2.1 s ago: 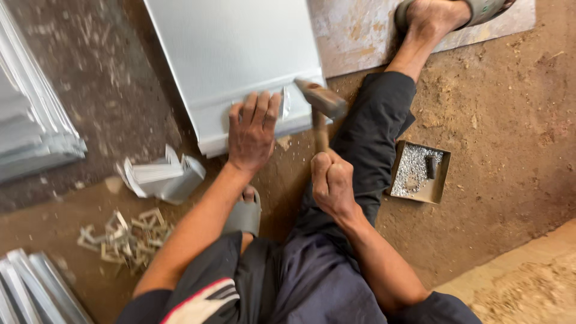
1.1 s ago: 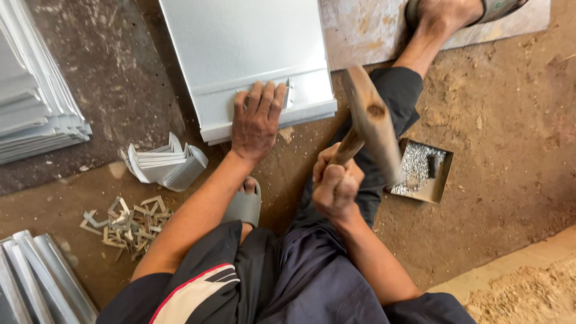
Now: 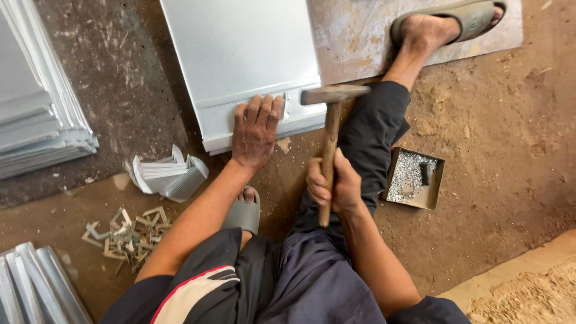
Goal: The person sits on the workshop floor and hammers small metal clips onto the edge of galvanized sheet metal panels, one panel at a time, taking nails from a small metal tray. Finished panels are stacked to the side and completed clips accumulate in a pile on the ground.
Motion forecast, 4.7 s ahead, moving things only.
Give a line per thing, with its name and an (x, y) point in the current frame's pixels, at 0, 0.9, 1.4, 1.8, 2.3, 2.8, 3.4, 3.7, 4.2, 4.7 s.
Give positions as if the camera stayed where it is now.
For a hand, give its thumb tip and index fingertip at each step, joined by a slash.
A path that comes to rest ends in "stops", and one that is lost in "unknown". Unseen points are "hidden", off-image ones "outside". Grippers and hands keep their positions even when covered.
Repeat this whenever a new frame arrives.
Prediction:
wooden-handled hammer: (331, 135) (318, 119) (310, 163) (304, 170) (304, 170) (304, 170) (304, 170) (304, 170) (304, 170) (300, 168)
galvanized sheet metal panel: (245, 59) (245, 60) (255, 53) (256, 59) (257, 59) (265, 57) (290, 48) (274, 58) (270, 67) (271, 63)
folded sheet metal clip: (283, 107) (281, 108) (291, 101) (279, 106) (276, 104) (286, 97) (299, 59) (296, 91) (291, 98) (296, 96)
left hand: (269, 121)/(277, 97) (266, 125)/(277, 97) (287, 141)/(280, 91) (273, 142)/(262, 97) (253, 144)/(246, 123) (262, 138)/(256, 120) (266, 128)/(251, 89) (273, 133)/(264, 114) (263, 138)/(262, 123) (284, 97)/(277, 86)
right hand: (323, 150)/(317, 173) (320, 141)/(320, 164) (316, 173)/(327, 162) (399, 189)/(403, 184) (411, 187)/(411, 188) (381, 164)/(383, 159) (279, 116)/(280, 112) (299, 130)/(304, 116) (307, 125)/(310, 129) (292, 176)/(305, 165)

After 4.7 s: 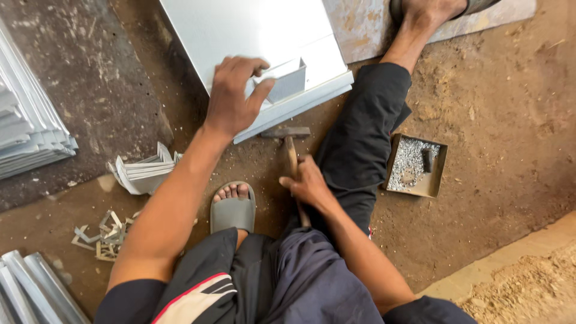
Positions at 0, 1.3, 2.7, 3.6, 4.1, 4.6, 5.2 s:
wooden-handled hammer: (292, 164) (275, 123) (309, 103) (284, 129) (283, 126) (292, 133) (284, 131)
left hand: (273, 84)/(266, 73) (287, 81)/(282, 73) (289, 82)/(283, 76) (288, 84)/(282, 76) (288, 82)/(282, 74) (288, 85)/(279, 74) (290, 83)/(277, 75)
right hand: (287, 168)/(301, 156) (302, 147)/(311, 162) (294, 115)/(288, 119) (305, 149)/(308, 168) (304, 149)/(307, 163) (313, 154)/(305, 176) (302, 151)/(304, 167)

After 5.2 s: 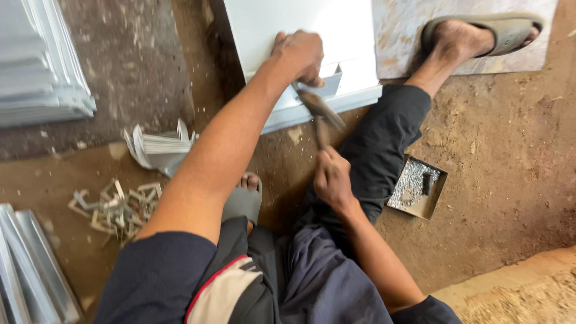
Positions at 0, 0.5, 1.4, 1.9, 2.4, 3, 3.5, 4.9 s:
wooden-handled hammer: (322, 133) (334, 135) (313, 168) (316, 169) (316, 169) (316, 169) (316, 169) (337, 164)
left hand: (322, 88)/(311, 78) (319, 88)/(311, 76) (317, 86)/(312, 72) (319, 87)/(314, 72) (300, 116)/(289, 93) (279, 122)/(286, 107) (278, 122)/(287, 108) (283, 129)/(291, 114)
right hand: (327, 155)/(324, 171) (331, 156)/(326, 169) (306, 187)/(313, 204) (405, 189)/(415, 184) (419, 195)/(414, 197) (422, 194)/(418, 201) (394, 174)/(396, 171) (337, 188)/(333, 200)

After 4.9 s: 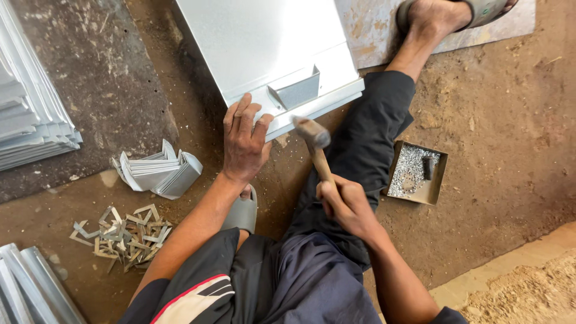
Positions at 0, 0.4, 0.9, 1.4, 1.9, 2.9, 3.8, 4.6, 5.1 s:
wooden-handled hammer: (320, 160) (299, 128) (294, 121) (292, 125) (318, 128) (335, 151) (325, 179) (300, 158) (297, 150)
galvanized sheet metal panel: (268, 49) (270, 44) (270, 48) (273, 51) (273, 51) (277, 47) (272, 34) outside outside
left hand: (264, 133)/(268, 117) (262, 130)/(268, 118) (262, 128)/(268, 117) (262, 125)/(265, 117) (262, 125)/(265, 116) (263, 123)/(266, 114) (266, 127)/(267, 105) (180, 104)/(123, 63) outside
right hand: (324, 184)/(322, 196) (308, 149)/(314, 167) (305, 148)/(310, 165) (301, 148)/(307, 167) (309, 151)/(309, 170) (314, 160)/(309, 169) (322, 200)/(328, 216) (298, 170)/(306, 182) (296, 163)/(302, 170)

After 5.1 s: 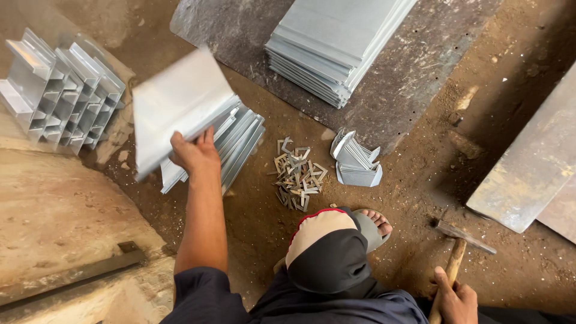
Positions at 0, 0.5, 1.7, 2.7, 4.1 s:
wooden-handled hammer: (454, 263) (452, 263) (455, 275) (454, 283) (449, 283)
galvanized sheet metal panel: (182, 110) (186, 122) (205, 117) stops
galvanized sheet metal panel: (337, 25) (337, 25) (344, 13) (455, 2) (535, 175)
left hand: (176, 131)/(178, 138) (167, 139)/(180, 153) (322, 65)/(328, 66) (376, 24)/(376, 15) (433, 184)/(436, 176)
right hand: (439, 269)/(434, 281) (437, 269)/(432, 280) (438, 281)/(431, 297) (467, 280)/(479, 282) (541, 269)/(524, 269)

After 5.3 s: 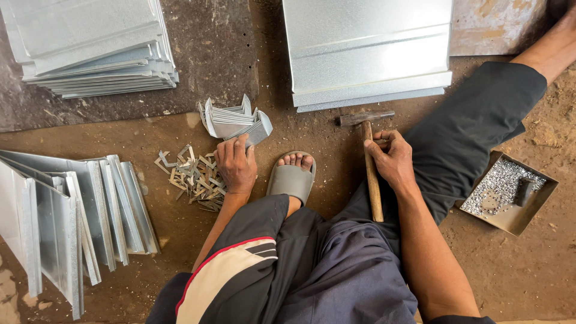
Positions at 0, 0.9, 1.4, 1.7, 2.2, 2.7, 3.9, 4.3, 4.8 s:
wooden-handled hammer: (370, 157) (370, 157) (370, 157) (370, 157) (370, 157) (370, 157) (370, 157) (390, 165) (420, 118)
galvanized sheet metal panel: (369, 43) (369, 43) (369, 43) (369, 43) (369, 43) outside outside (369, 2) (377, 9)
folded sheet metal clip: (255, 131) (373, 53) (373, 64) (373, 64) (367, 63) (390, 61) (394, 52) (379, 68) (383, 68)
left hand: (253, 147)/(245, 134) (361, 58)/(363, 51) (363, 63)/(366, 58) (360, 65)/(364, 59) (384, 152)/(392, 142) (370, 106)/(383, 49) (370, 94)/(387, 31) (352, 97)/(373, 57) (381, 111)/(375, 58)
right hand: (368, 141)/(376, 138) (378, 139)/(388, 132) (474, 199)/(483, 194) (476, 197)/(478, 197) (502, 184)/(509, 183) (387, 121)/(390, 117) (389, 112)/(401, 105) (381, 185)/(382, 184) (412, 150)/(403, 171)

